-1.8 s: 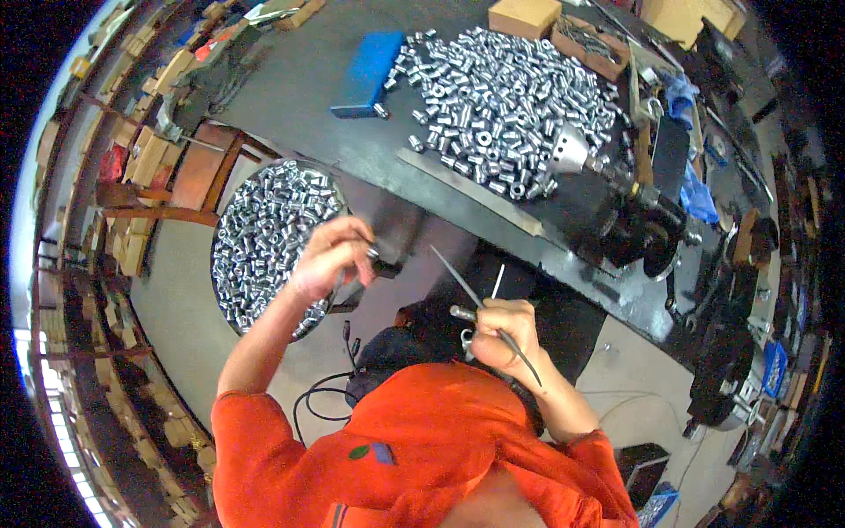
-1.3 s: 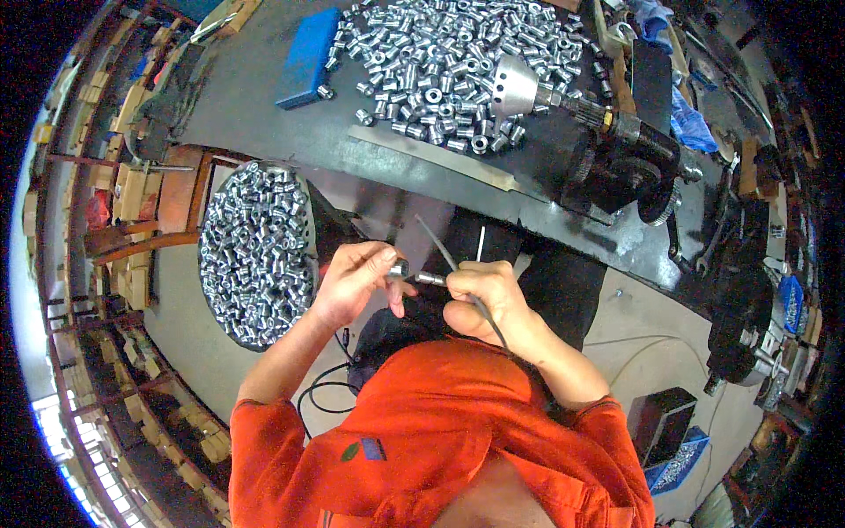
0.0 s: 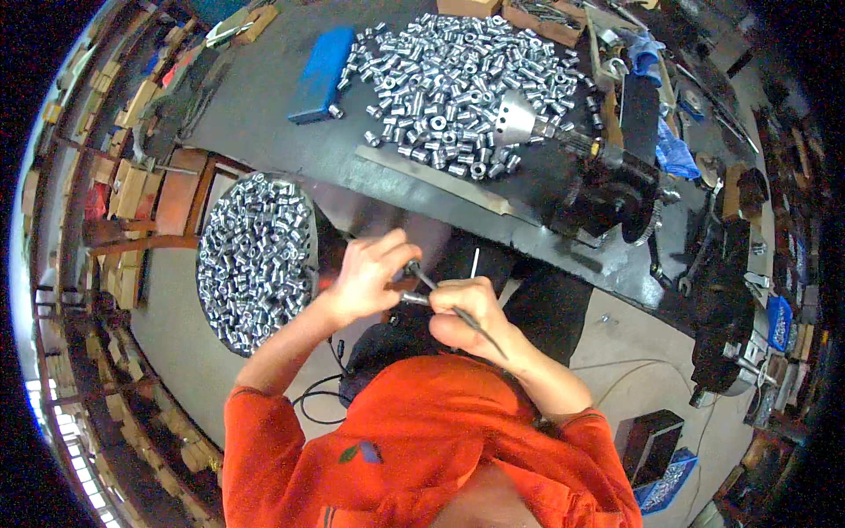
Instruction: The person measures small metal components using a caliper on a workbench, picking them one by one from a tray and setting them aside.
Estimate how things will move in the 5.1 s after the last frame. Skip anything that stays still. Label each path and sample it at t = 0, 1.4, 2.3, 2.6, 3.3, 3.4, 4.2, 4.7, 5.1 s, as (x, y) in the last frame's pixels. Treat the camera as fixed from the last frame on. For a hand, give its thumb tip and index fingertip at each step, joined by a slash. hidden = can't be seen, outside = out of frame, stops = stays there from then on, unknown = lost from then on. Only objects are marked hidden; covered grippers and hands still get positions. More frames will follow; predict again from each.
thin metal file: (458, 310) (471, 303) (462, 300) (460, 299) (464, 301) (466, 300) (511, 330) (494, 362) (495, 354)
cylindrical metal plug gauge: (416, 298) (449, 305) (438, 290) (437, 289) (435, 289) (435, 291) (495, 350) hidden hidden
air blow gun: (459, 326) (459, 326) (459, 326) (459, 326) (459, 326) (459, 326) (459, 326) (455, 339) (452, 343)
small metal sleeve: hidden hidden (419, 282) (420, 281) (417, 279) (416, 279) (396, 256) (448, 244) (457, 244)
left hand: (405, 277)/(412, 256) (307, 224)/(306, 223) (422, 291)/(426, 274) (420, 286)/(426, 275) (420, 289)/(427, 283) (421, 289)/(429, 282) (395, 250)/(401, 248) (456, 234)/(453, 250) (465, 236)/(464, 244)
right hand: (439, 329)/(463, 319) (455, 333)/(485, 327) (448, 320)/(458, 313) (446, 315)/(454, 308) (447, 308)/(462, 313) (447, 310)/(458, 314) (498, 365)/(514, 362) (482, 369)/(491, 365) (479, 372)/(490, 370)

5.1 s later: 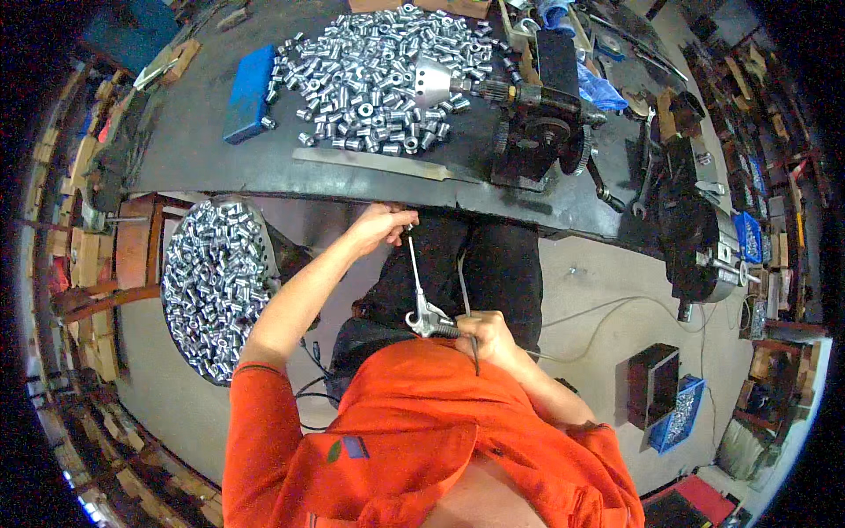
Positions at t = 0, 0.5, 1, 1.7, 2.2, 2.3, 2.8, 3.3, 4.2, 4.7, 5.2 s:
thin metal file: (470, 319) (469, 317) (470, 271) (464, 266) (471, 255) (479, 261) (463, 273) (489, 248) (459, 264) (432, 273) (417, 274)
cylindrical metal plug gauge: hidden hidden (445, 264) (431, 250) (444, 250) (455, 263) (425, 270) (472, 256) (446, 268) (407, 282) (387, 271)
small metal sleeve: (408, 224) (401, 225) (417, 208) (417, 241) (381, 220) (370, 218) (384, 227) (393, 116) hidden hidden hidden
small metal sleeve: hidden hidden hidden hidden hidden hidden hidden hidden (261, 245) (326, 267) (371, 269)
left hand: (414, 214)/(415, 223) (406, 215)/(402, 227) (405, 201)/(421, 197) (413, 233)/(421, 232) (396, 232)/(398, 220) (379, 225)/(380, 211) (382, 236)/(386, 216) (392, 127)/(394, 106) (267, 249)/(258, 246) (313, 248)/(321, 253) (363, 259)/(371, 264)
right hand: (459, 342)/(470, 337) (460, 342)/(470, 338) (453, 290)/(473, 293) (445, 277)/(463, 282) (455, 278)/(476, 281) (467, 286)/(490, 287) (441, 297)/(466, 290) (480, 273)/(501, 280) (453, 292)/(476, 291) (424, 306)/(449, 295) (412, 296)/(428, 286)

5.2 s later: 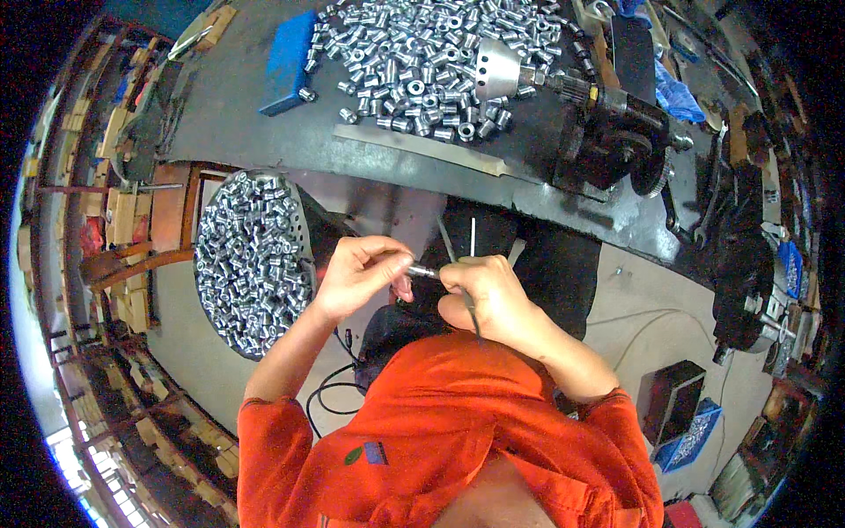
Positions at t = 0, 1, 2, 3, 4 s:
thin metal file: (459, 280) (469, 308) (493, 275) (463, 288) (481, 304)
cylindrical metal plug gauge: (428, 273) (443, 322) (477, 284) (431, 290) (459, 321)
small metal sleeve: (411, 268) (384, 243) hidden hidden hidden
small metal sleeve: hidden hidden hidden (387, 278) (372, 240)
left hand: (403, 257)/(412, 262) (385, 251)/(386, 232) (282, 178)/(284, 159) (369, 264)/(397, 271) (376, 246)/(377, 230)
right hand: (452, 303)/(470, 295) (464, 346)/(493, 334) (488, 303)/(514, 307) (455, 317)/(475, 311) (476, 341)/(507, 328)

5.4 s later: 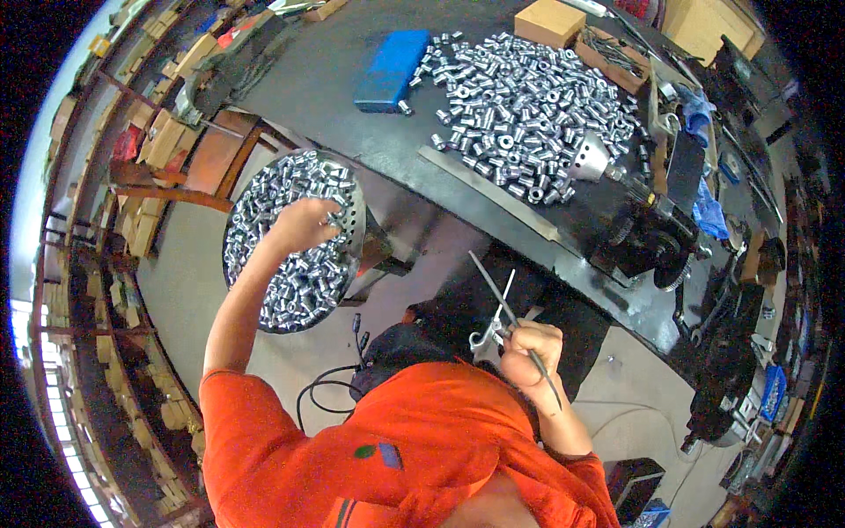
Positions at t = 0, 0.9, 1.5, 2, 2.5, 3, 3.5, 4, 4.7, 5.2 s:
thin metal file: (519, 326) (500, 315) (507, 317) (510, 336) (540, 314) (523, 320) (516, 317) (498, 319) (496, 313) (514, 327)
cylindrical metal plug gauge: (503, 334) (471, 308) (480, 302) (483, 336) (516, 313) (507, 324) (500, 318) (472, 316) (473, 301) (490, 334)
small metal sleeve: hidden (446, 285) (455, 276) (437, 260) (479, 194) hidden hidden hidden hidden hidden
small metal sleeve: hidden hidden hidden hidden hidden hidden (345, 216) (423, 264) (460, 295) (431, 250)
left hand: (337, 230)/(338, 210) (437, 277)/(455, 280) (457, 289)/(461, 274) (432, 267)/(442, 252) (472, 199)/(484, 182) (347, 181)/(353, 167) (337, 224)/(346, 212) (417, 275)/(428, 258) (457, 308)/(469, 289) (434, 255)/(442, 242)
right hand: (503, 350)/(524, 354) (482, 342)/(506, 338) (490, 331)/(511, 334) (494, 361)/(520, 357) (520, 339)/(541, 343) (511, 336)/(526, 347) (510, 338)/(525, 346) (486, 344)/(508, 342) (481, 326)/(493, 327) (499, 357)/(526, 355)

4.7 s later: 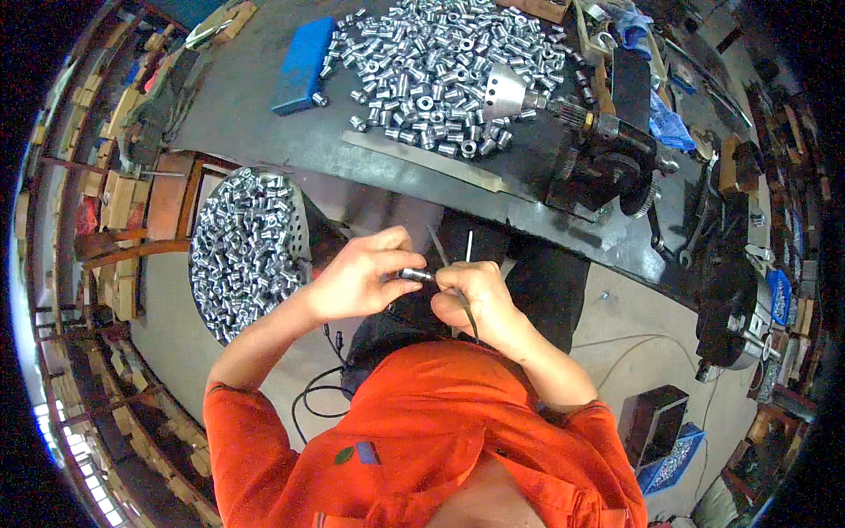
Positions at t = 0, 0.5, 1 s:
thin metal file: (456, 284) (473, 296) (454, 292)
cylindrical metal plug gauge: (428, 277) (448, 309) (410, 275)
small metal sleeve: (412, 275) (375, 235) (418, 246)
left hand: (412, 288)/(419, 265) (378, 239)/(383, 224) (409, 254)/(418, 232)
right hand: (442, 301)/(455, 299) (464, 331)/(493, 322) (434, 304)/(457, 298)

